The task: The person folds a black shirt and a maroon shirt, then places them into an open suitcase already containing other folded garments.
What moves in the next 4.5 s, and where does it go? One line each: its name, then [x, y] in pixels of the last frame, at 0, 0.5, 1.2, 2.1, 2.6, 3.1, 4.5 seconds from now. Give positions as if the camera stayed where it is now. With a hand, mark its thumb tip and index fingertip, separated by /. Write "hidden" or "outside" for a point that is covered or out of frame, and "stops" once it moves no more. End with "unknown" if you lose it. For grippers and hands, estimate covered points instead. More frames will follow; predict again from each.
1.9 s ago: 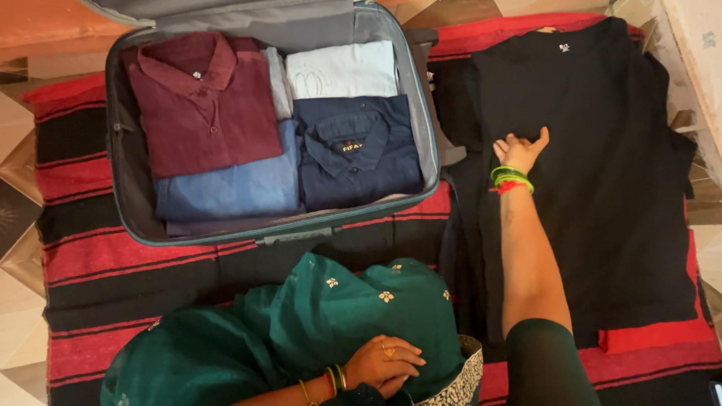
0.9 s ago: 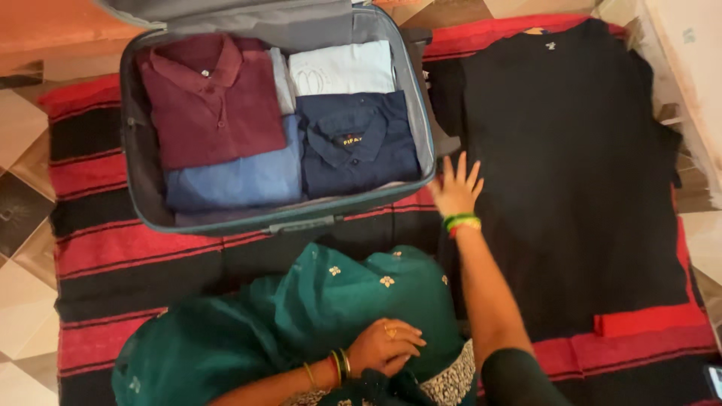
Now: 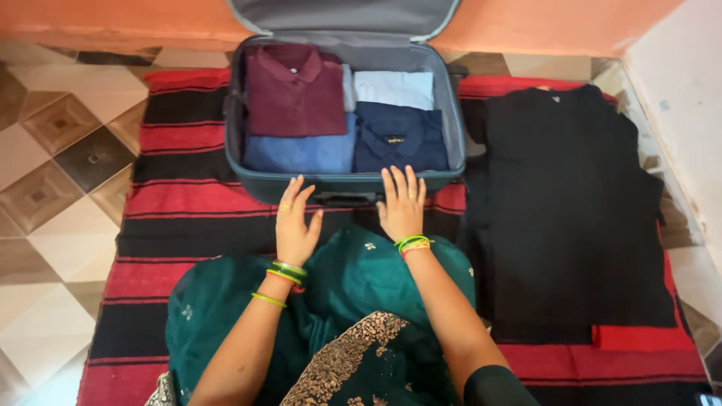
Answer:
right hand: [378, 199]/[385, 168] [384, 196]/[387, 167] [380, 196]/[386, 168] [288, 139]/[289, 109] [300, 129]/[289, 108] [300, 130]/[288, 109] [313, 124]/[316, 109]

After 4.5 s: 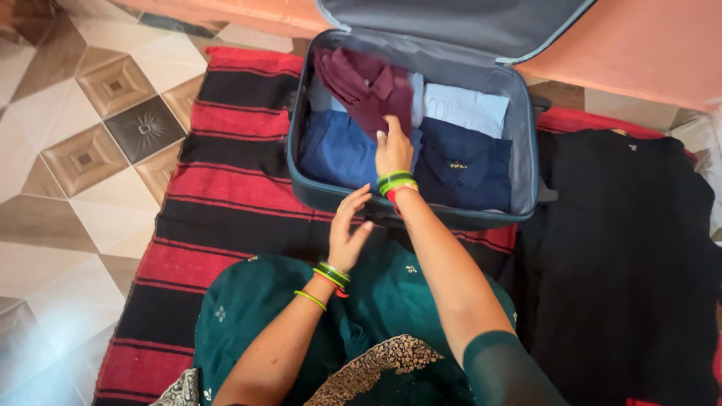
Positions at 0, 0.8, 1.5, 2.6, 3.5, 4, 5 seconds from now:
maroon collared shirt: [368, 95] [371, 210] [386, 217] [443, 284] [443, 297] stops
left hand: [370, 224]/[369, 195] [353, 206]/[375, 208] [317, 196]/[351, 193] [412, 288]/[428, 283] [356, 283]/[357, 254] [389, 320]/[391, 275] [439, 328]/[445, 286]
right hand: [380, 133]/[385, 119] [439, 242]/[419, 230] [431, 240]/[421, 229] [450, 280]/[439, 253] [566, 324]/[578, 306] [467, 280]/[479, 262] [464, 282]/[475, 265]

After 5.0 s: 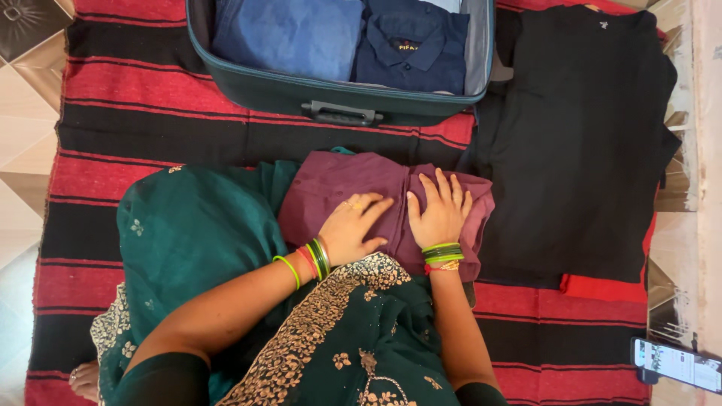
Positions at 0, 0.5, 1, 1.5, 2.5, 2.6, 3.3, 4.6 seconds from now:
left hand: [382, 243]/[388, 200] [379, 241]/[382, 202] [379, 240]/[381, 203] [376, 235]/[379, 207] [349, 184]/[354, 196] [349, 186]/[353, 193] [352, 192]/[357, 186] [352, 235]/[363, 178]
right hand: [411, 194]/[424, 177] [404, 200]/[410, 184] [400, 206]/[396, 182] [388, 203]/[392, 177] [378, 210]/[373, 180] [378, 209]/[374, 180] [374, 210]/[369, 181] [365, 211]/[366, 185]

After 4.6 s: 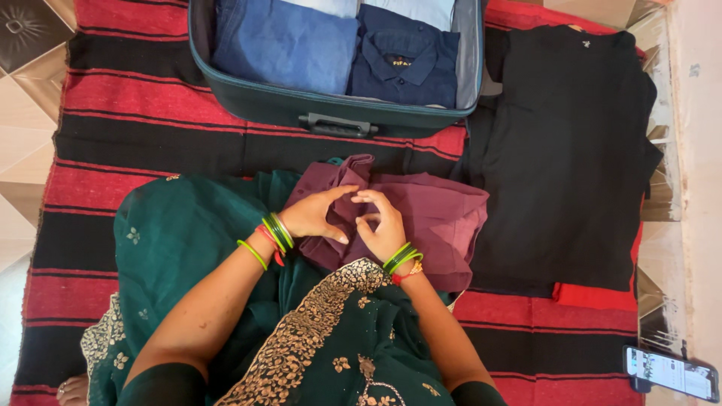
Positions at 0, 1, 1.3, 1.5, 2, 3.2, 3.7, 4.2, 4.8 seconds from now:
maroon collared shirt: [393, 218] [391, 220] [378, 214] [351, 206] [266, 216] [291, 223] [290, 226] [308, 245] [302, 248]
left hand: [346, 242]/[356, 186] [341, 225]/[352, 184] [313, 200]/[321, 157] [263, 181]/[270, 133] [101, 255]/[83, 183] [177, 297]/[189, 228] [151, 269]/[178, 220] [216, 332]/[225, 270] [178, 257]/[159, 243]
right hand: [359, 218]/[359, 192] [365, 218]/[363, 189] [371, 212]/[370, 186] [368, 215]/[365, 191] [340, 243]/[331, 220] [371, 278]/[363, 233] [431, 267]/[394, 231] [487, 277]/[454, 241] [229, 253]/[208, 237]

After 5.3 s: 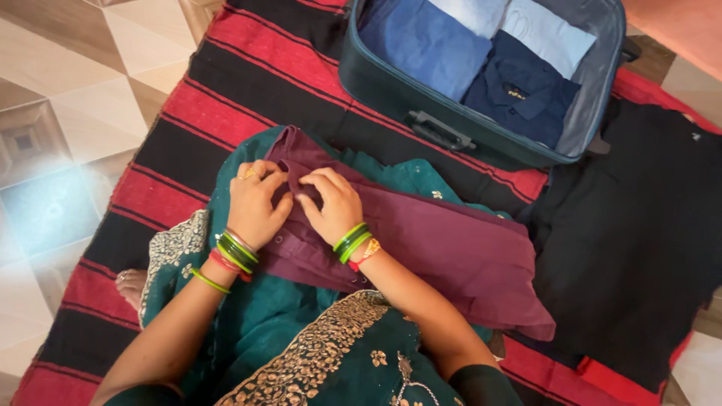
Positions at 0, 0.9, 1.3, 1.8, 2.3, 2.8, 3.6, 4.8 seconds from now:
right hand: [301, 196]/[304, 182] [313, 183]/[311, 179] [311, 192]/[312, 183] stops

